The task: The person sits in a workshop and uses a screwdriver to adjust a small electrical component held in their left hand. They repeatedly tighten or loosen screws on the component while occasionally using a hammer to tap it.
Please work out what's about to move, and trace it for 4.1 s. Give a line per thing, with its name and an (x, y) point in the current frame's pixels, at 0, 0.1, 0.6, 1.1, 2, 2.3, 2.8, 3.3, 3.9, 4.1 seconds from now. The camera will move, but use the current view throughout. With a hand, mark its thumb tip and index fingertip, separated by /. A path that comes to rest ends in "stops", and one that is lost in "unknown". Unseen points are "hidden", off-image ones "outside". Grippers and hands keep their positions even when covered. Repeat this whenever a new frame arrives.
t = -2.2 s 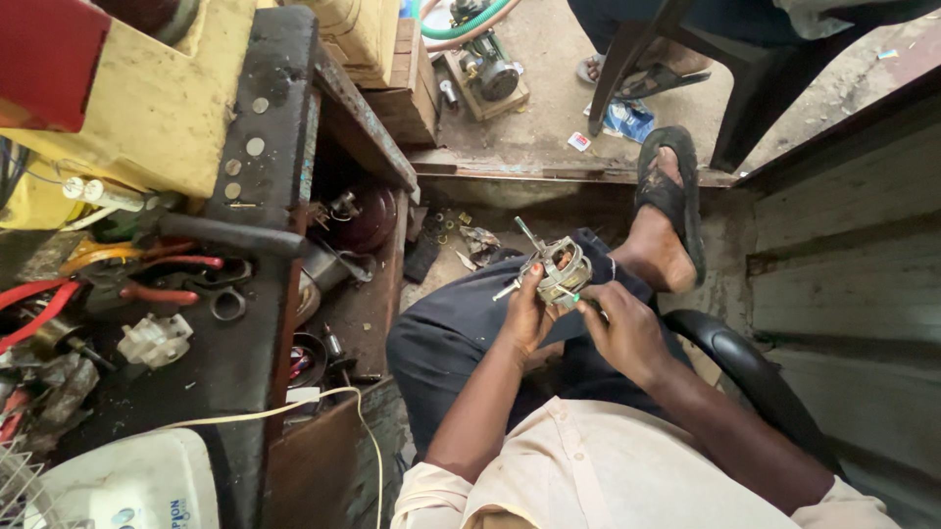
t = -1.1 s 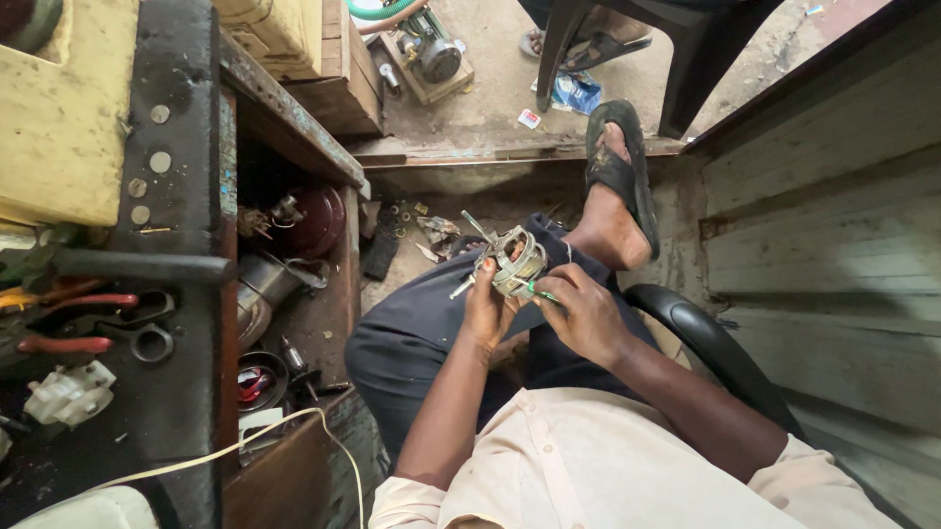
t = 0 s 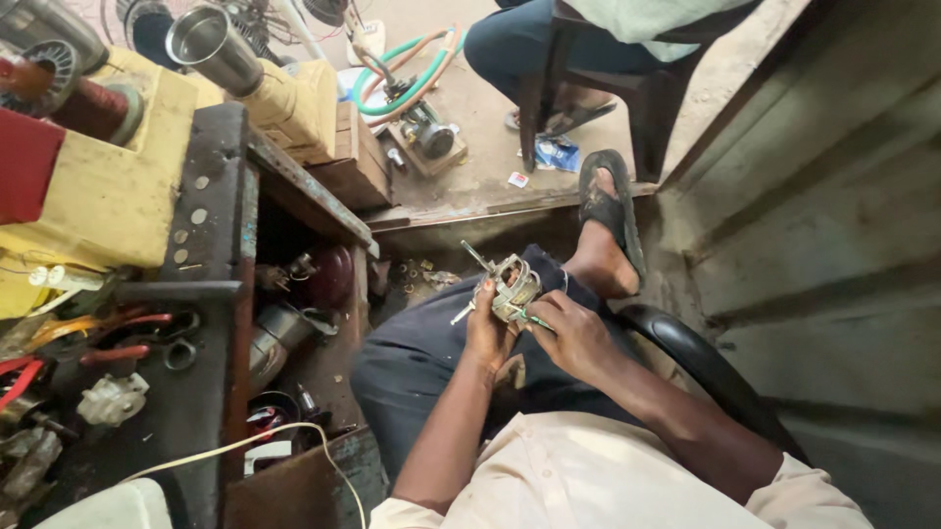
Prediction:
small metal electric motor: (513, 288) (515, 283) (544, 261) (529, 267) (577, 253) stops
green-handled screwdriver: (534, 319) (538, 315) (570, 311) (546, 301) (589, 279) (595, 282) (598, 281) (602, 281) (737, 291) hidden
left hand: (486, 281)/(510, 264) (489, 273)/(513, 258) (513, 251)/(539, 237) (500, 256)/(529, 247) (554, 245)/(574, 238) (562, 246)/(584, 242) (566, 246)/(579, 241) (567, 246)/(577, 244) (558, 243)/(577, 239) (558, 241)/(577, 236)
right hand: (528, 326)/(526, 308) (532, 322)/(531, 304) (559, 319)/(565, 301) (540, 309)/(543, 293) (582, 283)/(588, 268) (584, 283)/(593, 271) (589, 284)/(596, 270) (594, 284)/(594, 268) (747, 309)/(738, 283) (802, 338)/(784, 305)

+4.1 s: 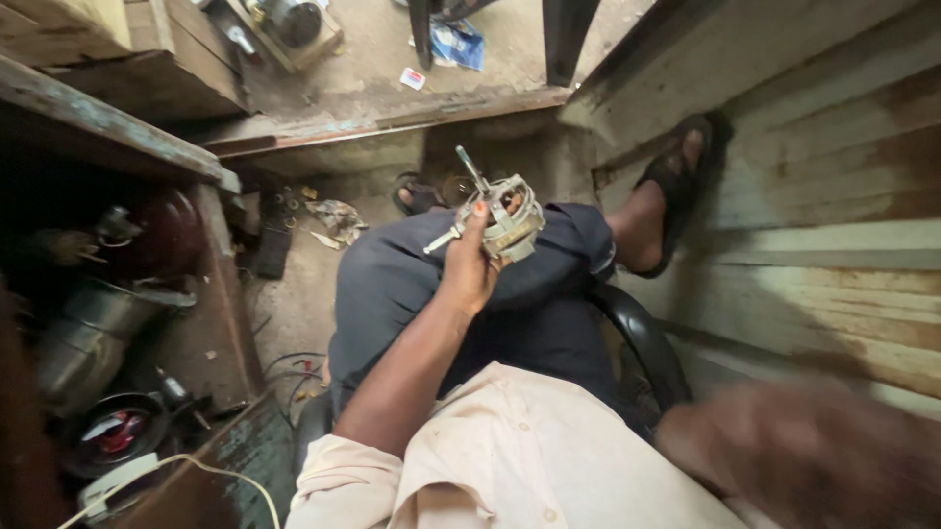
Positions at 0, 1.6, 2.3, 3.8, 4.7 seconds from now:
small metal electric motor: (507, 219) (492, 213) (509, 229) (534, 237) (536, 256)
left hand: (477, 205)/(501, 194) (464, 203)/(483, 191) (482, 221)/(499, 210) (508, 230)/(517, 217) (498, 232)/(529, 225)
right hand: (776, 455)/(762, 409) (827, 522)/(838, 440) (618, 338)/(642, 289) (592, 297)/(618, 281) (603, 288)/(631, 264)

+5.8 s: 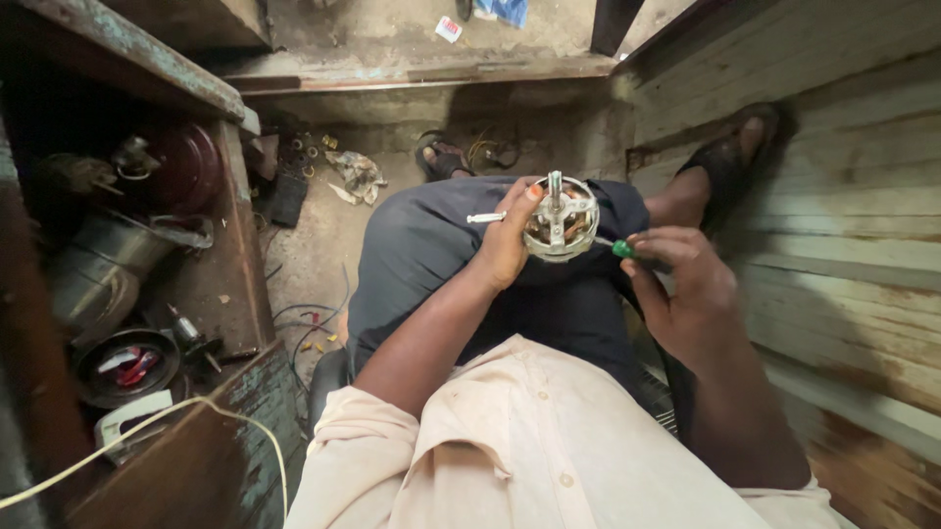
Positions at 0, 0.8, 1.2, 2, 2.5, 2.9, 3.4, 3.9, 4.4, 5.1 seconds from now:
green-handled screwdriver: (623, 248) (637, 247) (638, 243) (643, 233) (652, 233) (652, 235) (648, 232) (645, 232) (652, 226) (655, 241)
right hand: (619, 261)/(645, 248) (613, 239)/(645, 230) (615, 238)/(645, 226) (622, 241)/(660, 213) (636, 230)/(670, 205) (636, 230)/(671, 206) (634, 230)/(671, 200) (632, 228)/(668, 195) (635, 223)/(684, 181) (635, 238)/(691, 203)

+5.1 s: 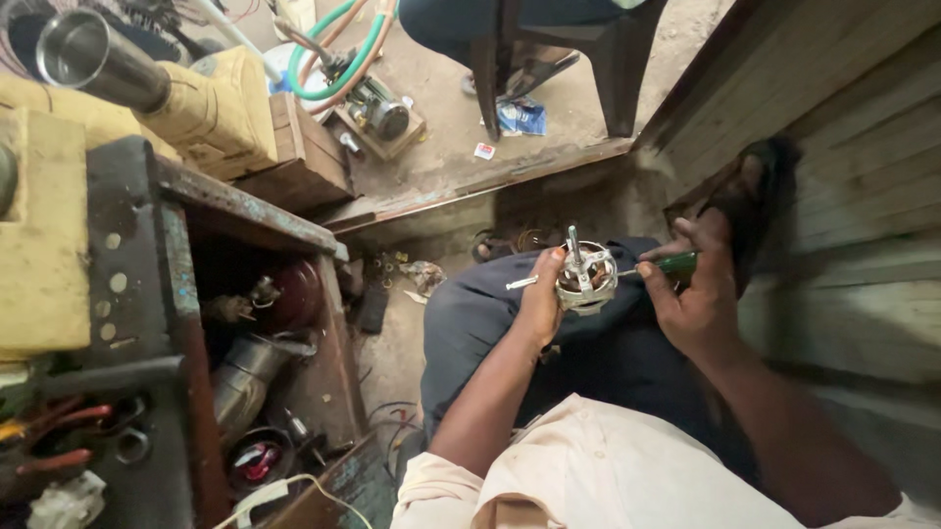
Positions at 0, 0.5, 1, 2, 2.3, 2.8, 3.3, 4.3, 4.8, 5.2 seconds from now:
green-handled screwdriver: (662, 266) (659, 257) (660, 271) hidden hidden (784, 365) (728, 332) (634, 248) (625, 245) (618, 244)
left hand: (556, 255)/(574, 255) (549, 256)/(576, 255) (556, 262)/(579, 261) (557, 253)/(583, 250) (561, 258)/(585, 257) (558, 262)/(582, 260) (567, 255)/(585, 256) (576, 258)/(588, 256) stops
right hand: (646, 268)/(679, 228) (636, 264)/(661, 226) (652, 273)/(671, 242) outside outside (676, 455)/(653, 427) (734, 319)/(754, 293) (623, 261)/(641, 211) (615, 258)/(631, 210) (609, 257)/(621, 210)

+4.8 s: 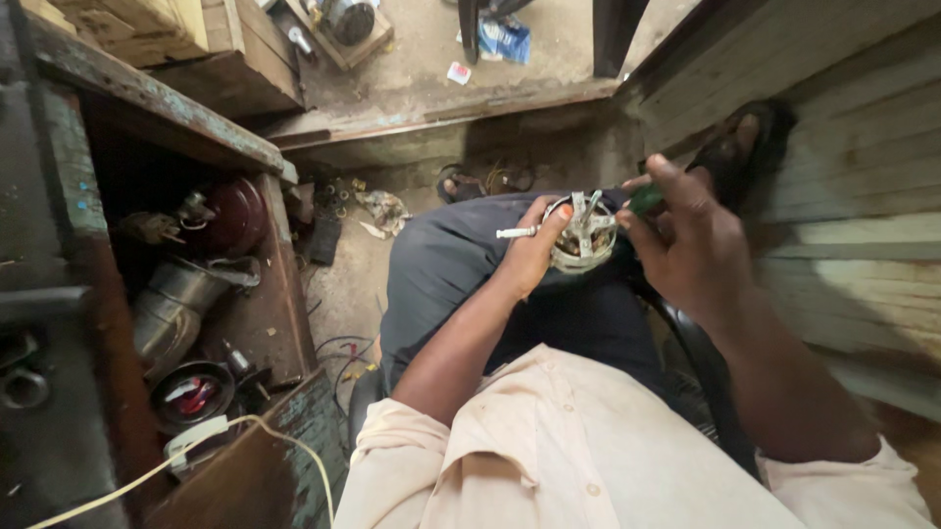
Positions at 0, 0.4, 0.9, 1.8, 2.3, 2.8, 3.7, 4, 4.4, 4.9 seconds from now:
green-handled screwdriver: (637, 203) (628, 200) (623, 203) (610, 196) (615, 183) (626, 174) (635, 174) (632, 175) (627, 206) (631, 195)
right hand: (619, 216)/(657, 160) (611, 213)/(645, 159) (604, 218)/(638, 165) (592, 214)/(609, 157) (601, 203)/(622, 140) (607, 192)/(637, 126) (619, 193)/(647, 127) (617, 195)/(645, 131) (615, 218)/(638, 166) (615, 192)/(639, 151)

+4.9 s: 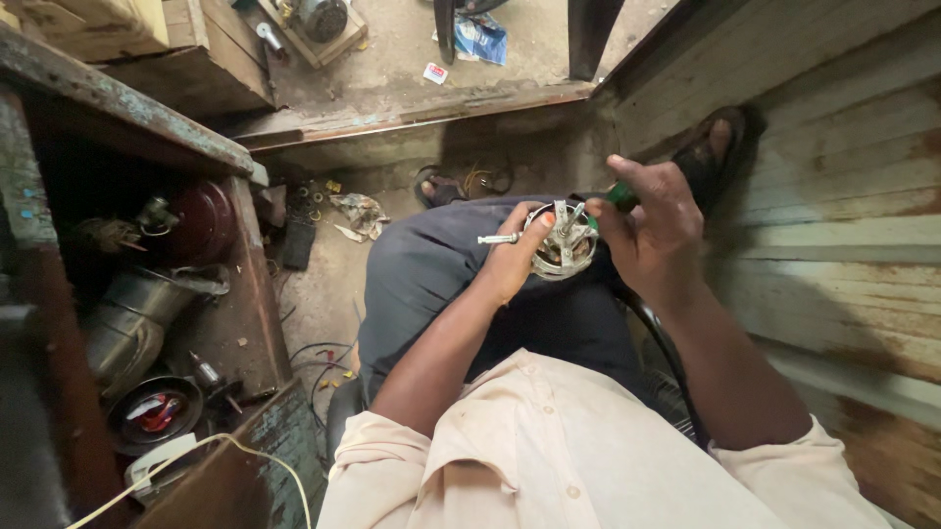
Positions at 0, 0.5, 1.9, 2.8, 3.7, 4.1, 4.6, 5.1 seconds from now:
green-handled screwdriver: (609, 204) (607, 216) (601, 218) (648, 200) (631, 192) (620, 186) (624, 184) (612, 183)
right hand: (593, 201)/(616, 162) (605, 212)/(617, 167) (591, 218)/(603, 189) (633, 201)/(676, 167) (619, 191)/(657, 156) (606, 194)/(637, 144) (607, 187)/(628, 141) (598, 188)/(614, 139)

